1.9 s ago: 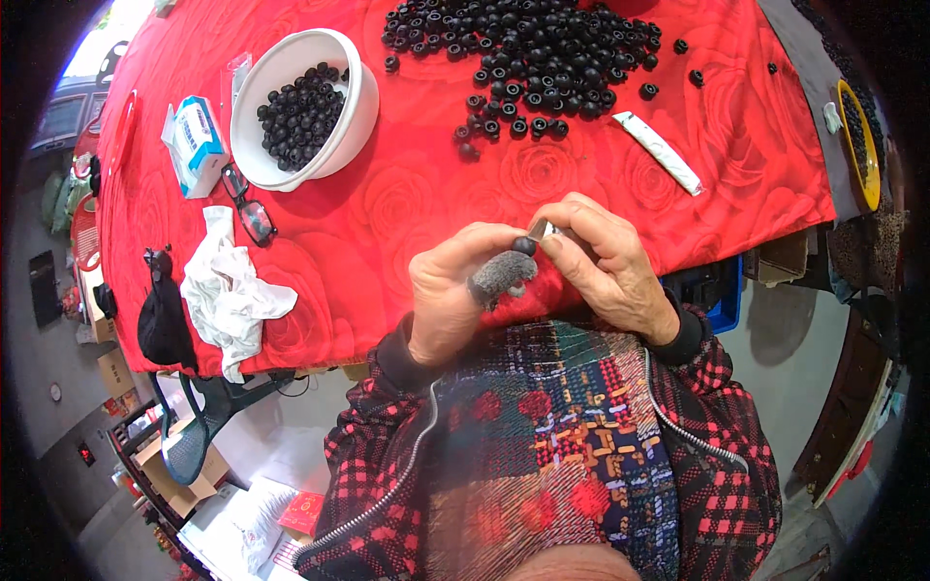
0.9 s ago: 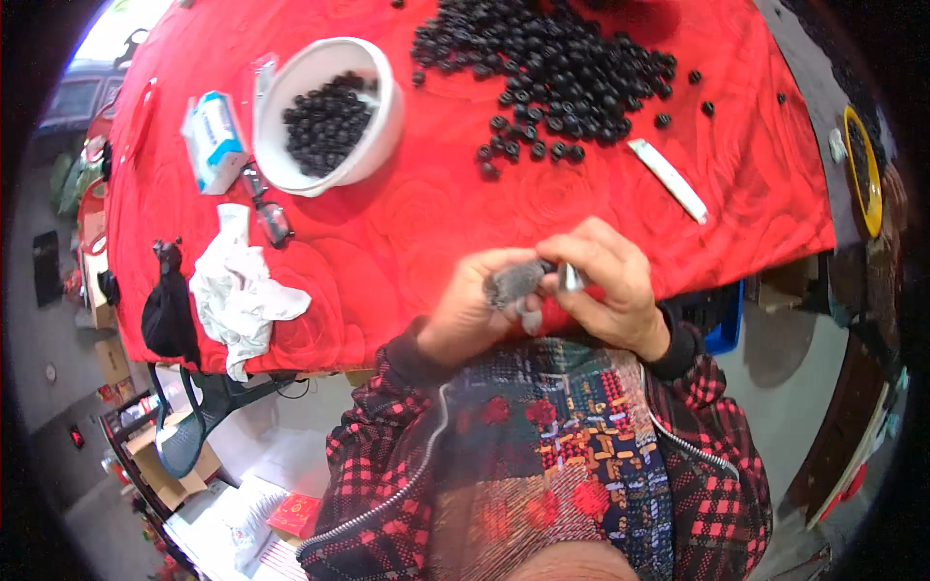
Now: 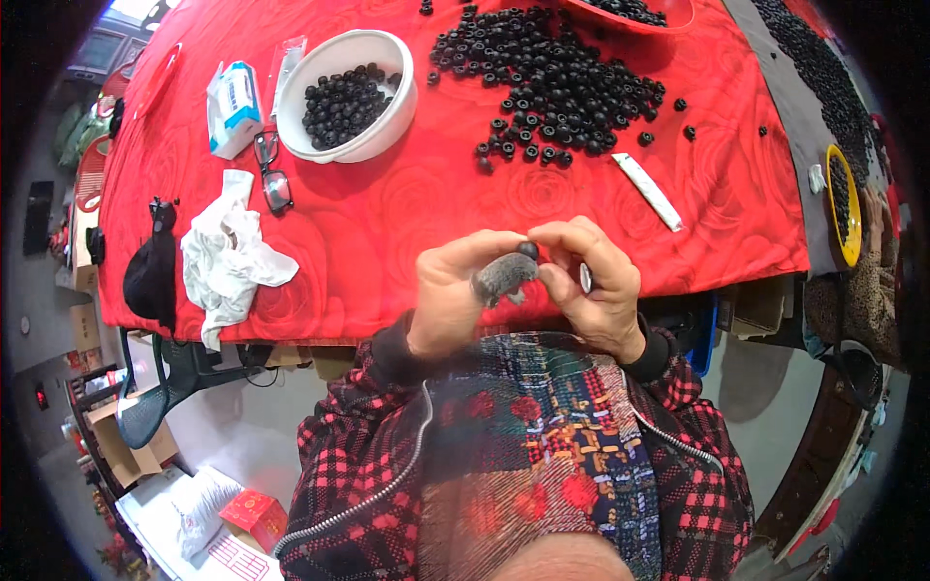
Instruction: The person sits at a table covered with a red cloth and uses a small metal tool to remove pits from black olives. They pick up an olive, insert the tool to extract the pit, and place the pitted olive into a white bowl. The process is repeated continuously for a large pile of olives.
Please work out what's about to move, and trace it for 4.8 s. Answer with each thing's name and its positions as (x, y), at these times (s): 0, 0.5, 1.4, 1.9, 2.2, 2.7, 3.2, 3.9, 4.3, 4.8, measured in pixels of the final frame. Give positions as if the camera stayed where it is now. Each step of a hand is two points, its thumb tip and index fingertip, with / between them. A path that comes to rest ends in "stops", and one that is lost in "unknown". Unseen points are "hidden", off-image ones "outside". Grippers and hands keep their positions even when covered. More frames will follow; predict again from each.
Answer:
small metal blade tool: (586, 276) (594, 284) (595, 268) (549, 250) (543, 253) (542, 255) (543, 259) (576, 261) (554, 288) (587, 248)
black olive: (527, 251) (543, 268) (539, 263) (535, 269) (533, 271) (532, 273) (532, 277) (525, 253) hidden hidden
left hand: (513, 265)/(519, 239) (521, 284)/(527, 249) (527, 272)/(543, 258) (523, 280)/(539, 262) (516, 277)/(535, 262) (513, 274)/(534, 261) (514, 274)/(534, 266) (511, 250)/(529, 249) (507, 243)/(529, 248) (291, 114)/(280, 81)
right hand: (538, 270)/(539, 237) (539, 286)/(545, 257) (561, 291)/(570, 249) (558, 258)/(553, 248) (553, 259)/(546, 250) (553, 260)/(545, 251) (553, 265)/(546, 258) (548, 271)/(550, 242) (527, 260)/(530, 237) (562, 227)/(569, 225)

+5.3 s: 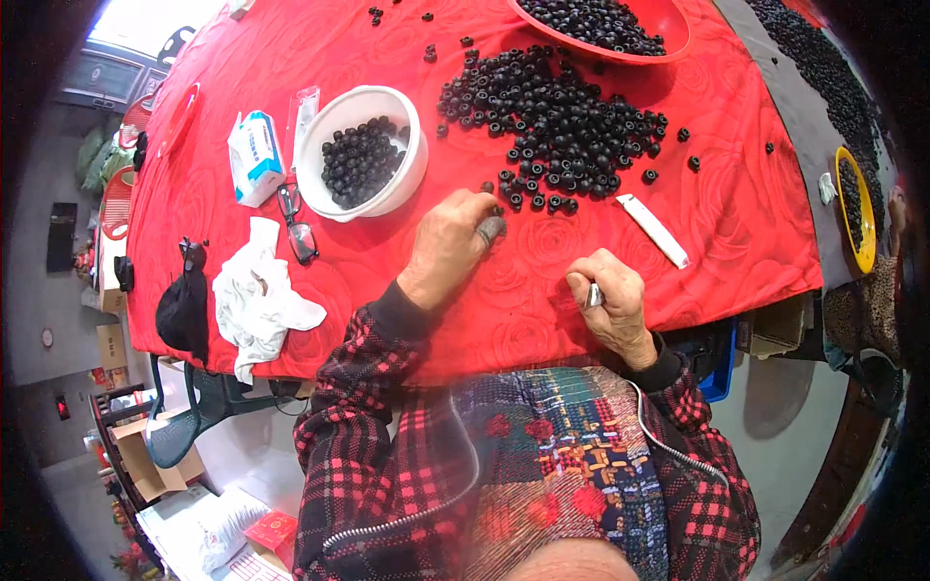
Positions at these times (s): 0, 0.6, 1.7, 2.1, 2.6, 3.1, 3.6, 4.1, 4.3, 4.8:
small metal blade tool: (593, 295) (588, 315) (595, 336) (597, 335) (596, 353) (594, 344) (592, 351) (576, 306) (562, 300) (557, 300)
black olive: (496, 212) (546, 289) (548, 321) (548, 317) (554, 310) (548, 313) (549, 318) (543, 313) stops
left hand: (498, 221)/(497, 207) (518, 278)/(547, 282) (537, 336)/(548, 328) (535, 328)/(549, 327) (535, 310)/(556, 304) (540, 338)/(552, 321) (540, 339)/(556, 312) (527, 317)/(548, 308) (522, 314)/(547, 306) (516, 312)/(542, 300)
right hand: (571, 279)/(577, 273) (546, 303)/(553, 274) (544, 335)/(544, 304) (546, 329)/(546, 298) (548, 327)/(558, 294) (538, 334)/(546, 302) (541, 330)/(552, 304) (580, 321)/(571, 296) (566, 310)/(562, 291) (560, 312)/(555, 293)

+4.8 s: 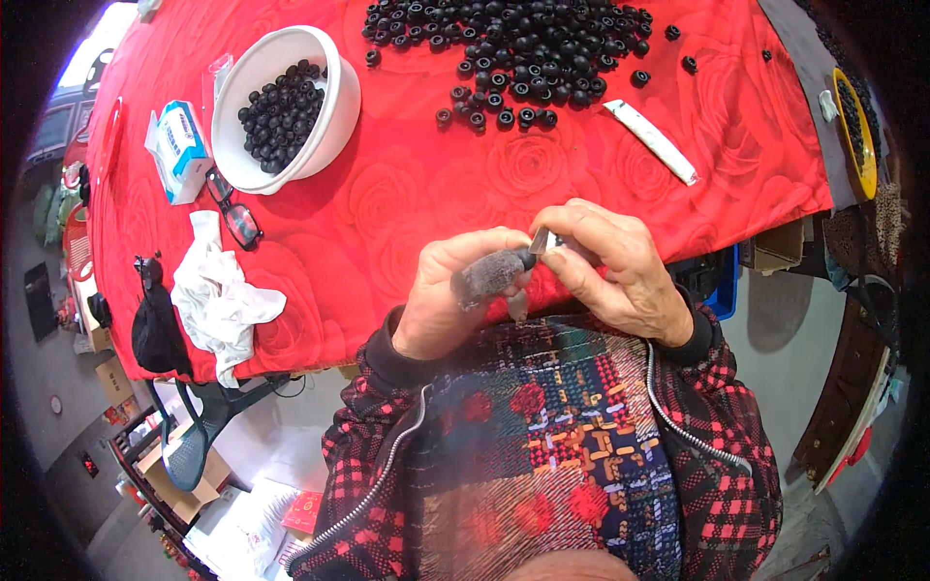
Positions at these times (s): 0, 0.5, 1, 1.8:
small metal blade tool: (546, 241) (542, 242) (541, 224) (536, 226)
black olive: (526, 259) (525, 258) (516, 243) (522, 247)
left hand: (497, 263)/(527, 242) (500, 261)/(527, 241) (501, 253)/(516, 226) (501, 247)/(523, 230)
right hand: (553, 256)/(543, 232) (550, 257)/(542, 236) (548, 231)/(539, 209) (546, 229)/(538, 221)

